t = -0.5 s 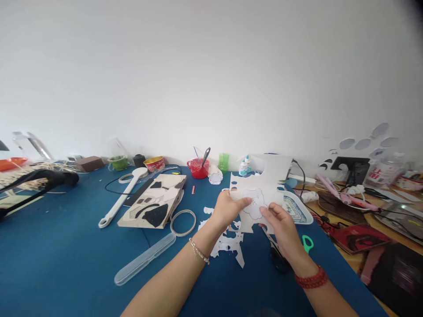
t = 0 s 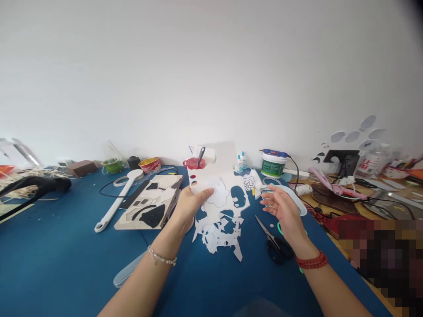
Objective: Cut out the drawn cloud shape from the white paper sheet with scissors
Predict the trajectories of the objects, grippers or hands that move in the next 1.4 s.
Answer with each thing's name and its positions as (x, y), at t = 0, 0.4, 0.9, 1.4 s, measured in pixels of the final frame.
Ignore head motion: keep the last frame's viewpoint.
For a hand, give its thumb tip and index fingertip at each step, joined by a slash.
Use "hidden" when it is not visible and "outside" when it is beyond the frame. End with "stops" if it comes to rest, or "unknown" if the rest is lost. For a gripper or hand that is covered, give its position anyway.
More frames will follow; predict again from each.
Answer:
cream sheet with cut-out holes and paper cloud template: (215, 180) (269, 225) (341, 269) (331, 267)
left hand: (216, 187)/(212, 184) (268, 225)/(262, 219) (282, 253)/(271, 233) (248, 246)/(251, 240)
right hand: (273, 190)/(268, 186) (269, 216)/(276, 209) (336, 251)/(351, 250) (330, 253)/(362, 233)

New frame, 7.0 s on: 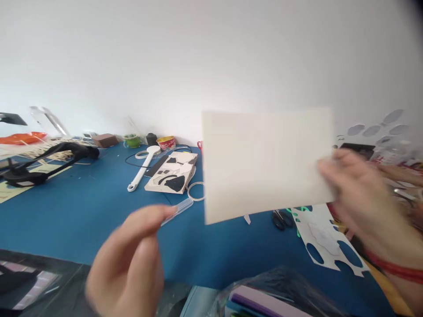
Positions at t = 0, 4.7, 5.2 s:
plain cream rectangular sheet: (266, 162) (174, 233) (174, 233)
clear plastic bag of colored sheets: (274, 298) (250, 311) (255, 316)
left hand: (155, 237)/(158, 214) outside unknown
right hand: (318, 164)/(315, 163) outside unknown

